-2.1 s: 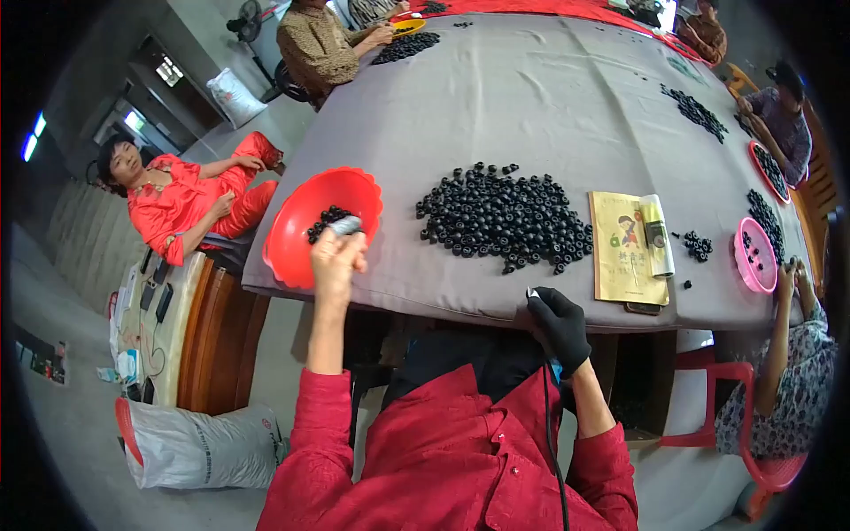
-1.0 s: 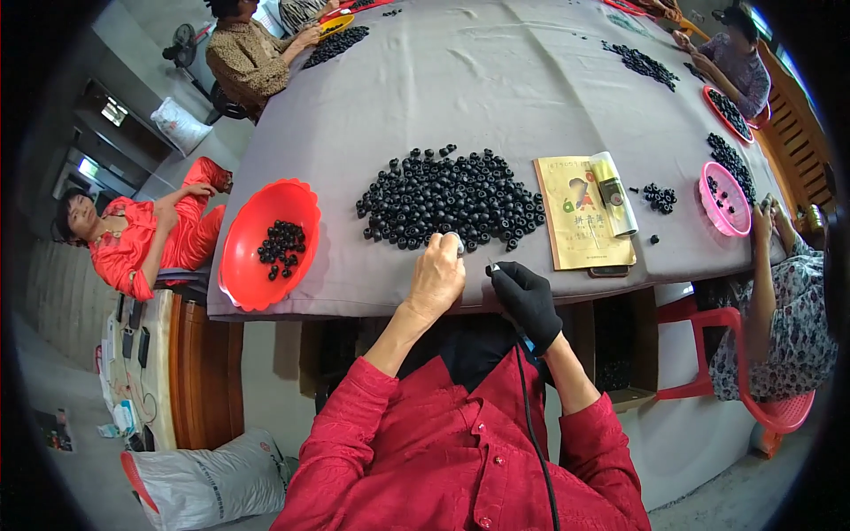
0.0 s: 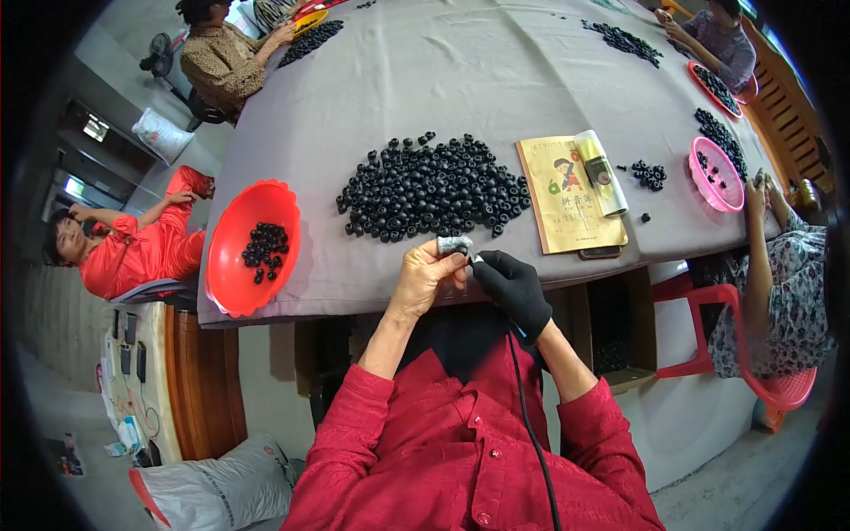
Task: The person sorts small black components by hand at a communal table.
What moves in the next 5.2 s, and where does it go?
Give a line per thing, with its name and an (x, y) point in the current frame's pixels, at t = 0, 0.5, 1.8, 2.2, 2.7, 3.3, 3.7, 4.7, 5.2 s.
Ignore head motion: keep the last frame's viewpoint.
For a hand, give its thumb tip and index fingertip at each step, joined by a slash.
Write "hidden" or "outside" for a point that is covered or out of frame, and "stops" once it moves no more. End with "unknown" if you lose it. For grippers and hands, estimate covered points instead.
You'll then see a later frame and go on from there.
left hand: (462, 255)/(466, 248) (461, 254)/(469, 250) (462, 253)/(470, 253) (463, 257)/(472, 253) (454, 251)/(465, 246) (460, 257)/(469, 252) (341, 258)/(339, 245) (455, 240)/(452, 227) (453, 249)/(446, 238)

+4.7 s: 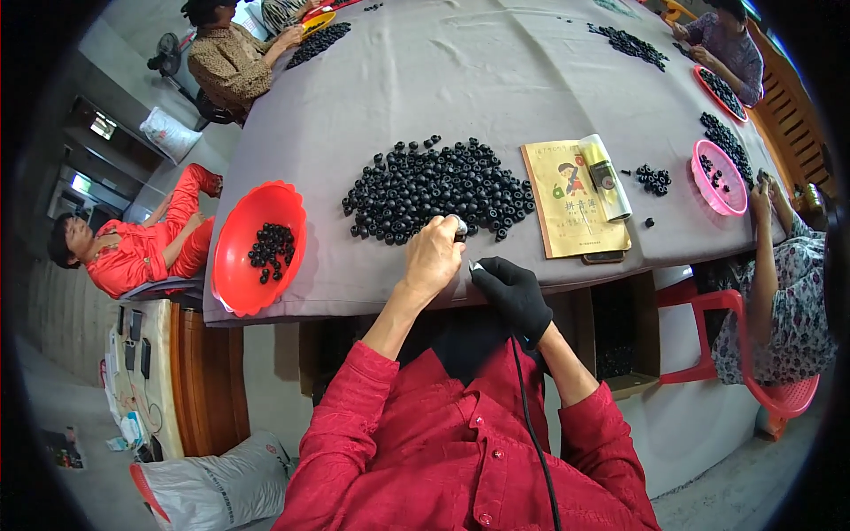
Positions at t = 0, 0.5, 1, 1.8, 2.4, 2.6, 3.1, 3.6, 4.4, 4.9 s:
small black ring component: hidden (457, 247) (476, 252) (467, 251) (468, 253) stops
left hand: (460, 244)/(457, 231) (457, 253)/(451, 242) (474, 251)/(481, 251) (467, 255)/(475, 246) (467, 253)/(475, 249) (468, 253)/(475, 252) stops

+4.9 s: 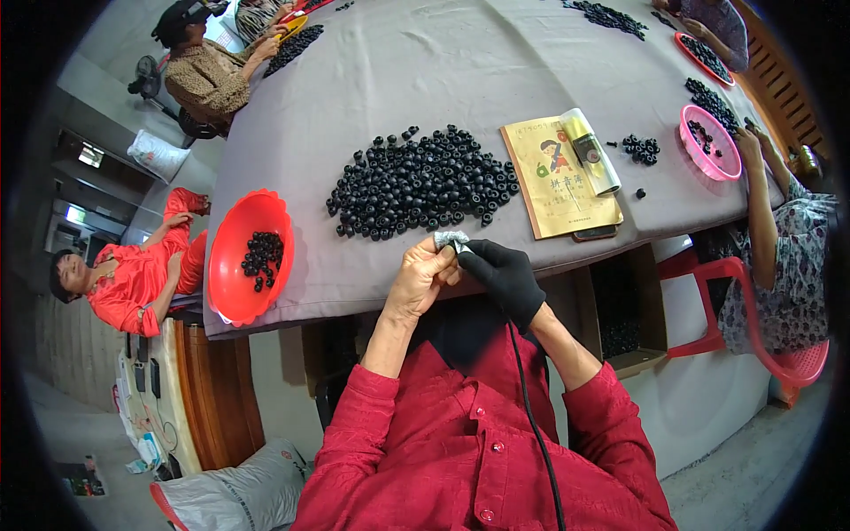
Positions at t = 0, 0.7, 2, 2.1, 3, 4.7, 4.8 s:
left hand: (453, 246)/(463, 244) (448, 245)/(460, 241) (404, 247)/(400, 243) (428, 242)/(421, 240) (443, 242)/(443, 237) (455, 243)/(463, 243) (455, 243)/(464, 243)

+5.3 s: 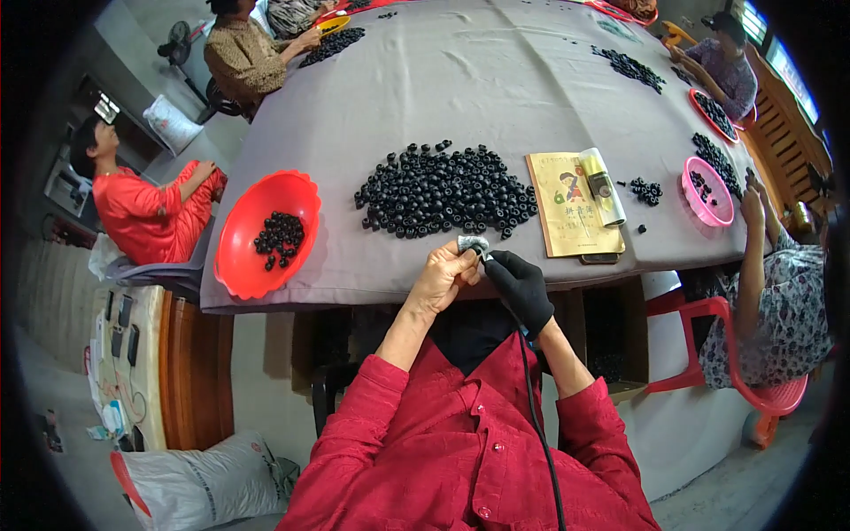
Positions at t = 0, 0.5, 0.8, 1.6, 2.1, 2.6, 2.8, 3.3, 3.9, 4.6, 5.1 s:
small trimming tool with blue handle: (486, 256) (487, 259) (484, 256) (487, 258) (518, 246) (519, 246) (518, 245) (489, 257) (488, 257) stops
left hand: (475, 249)/(482, 251) (475, 253)/(481, 254) (472, 252)/(478, 253) (309, 219)/(302, 208) (499, 241)/(496, 233) (499, 239)/(497, 234) (485, 241)/(485, 235) (475, 244)/(481, 241) (476, 248)/(484, 245) stops
right hand: (491, 265)/(485, 258) (490, 268)/(484, 260) (486, 267)/(481, 260) (489, 267)/(485, 259) (513, 273)/(506, 252) (524, 245)/(507, 251) (522, 245)/(505, 249) (489, 268)/(487, 254) (487, 269)/(484, 255) stops

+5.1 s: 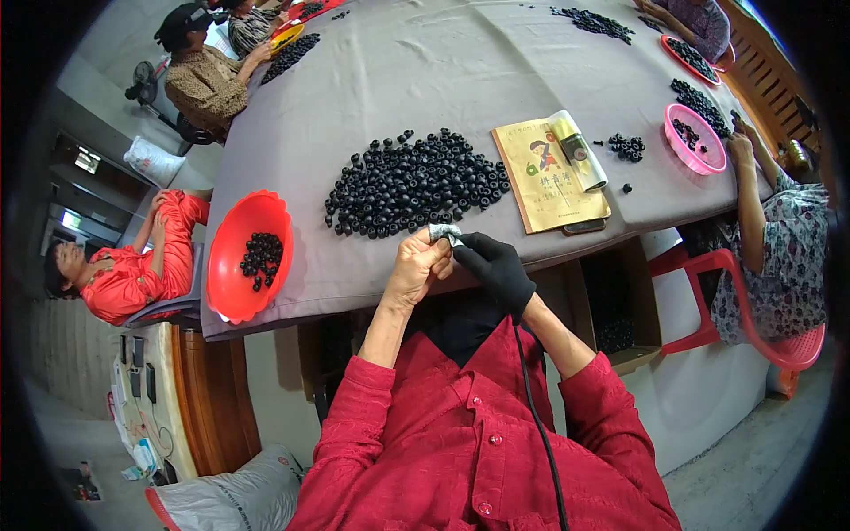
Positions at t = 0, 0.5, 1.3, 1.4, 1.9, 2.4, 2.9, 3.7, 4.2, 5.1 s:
left hand: (449, 239)/(455, 237) (443, 238)/(452, 234) (443, 239)/(451, 232) (444, 241)/(452, 234) (445, 241)/(453, 235) (447, 241)/(454, 236) (448, 247)/(455, 243) (294, 241)/(286, 234) (349, 232)/(339, 226) (364, 248)/(355, 233)

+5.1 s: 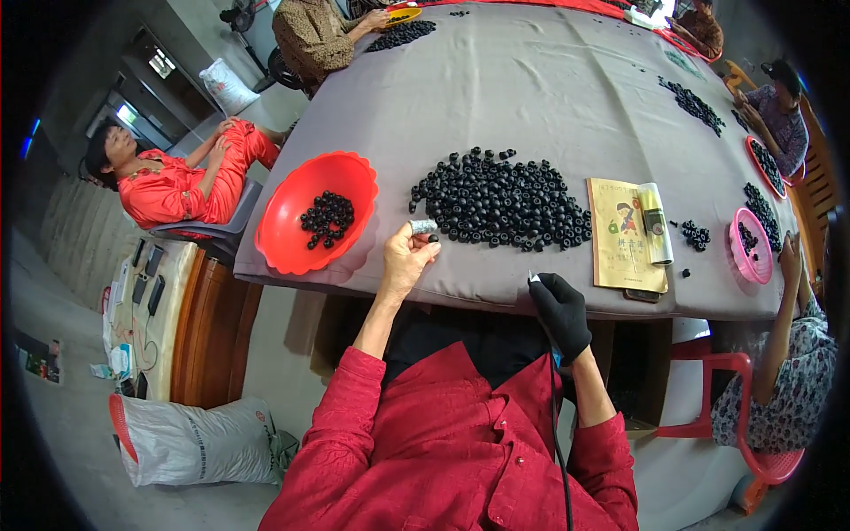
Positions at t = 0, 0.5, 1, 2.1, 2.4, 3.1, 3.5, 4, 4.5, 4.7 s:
small black ring component: (433, 239) (437, 243) (442, 247) (491, 261) (491, 262) (491, 263) (491, 264) (499, 261) (511, 268) (512, 268)
left hand: (438, 245)/(434, 227) (440, 250)/(436, 233) (442, 252)/(439, 238) (495, 266)/(494, 258) (496, 268)/(490, 257) (497, 269)/(488, 260) (497, 271)/(488, 261) (505, 268)/(505, 258) (512, 275)/(518, 263) (512, 276)/(518, 264)

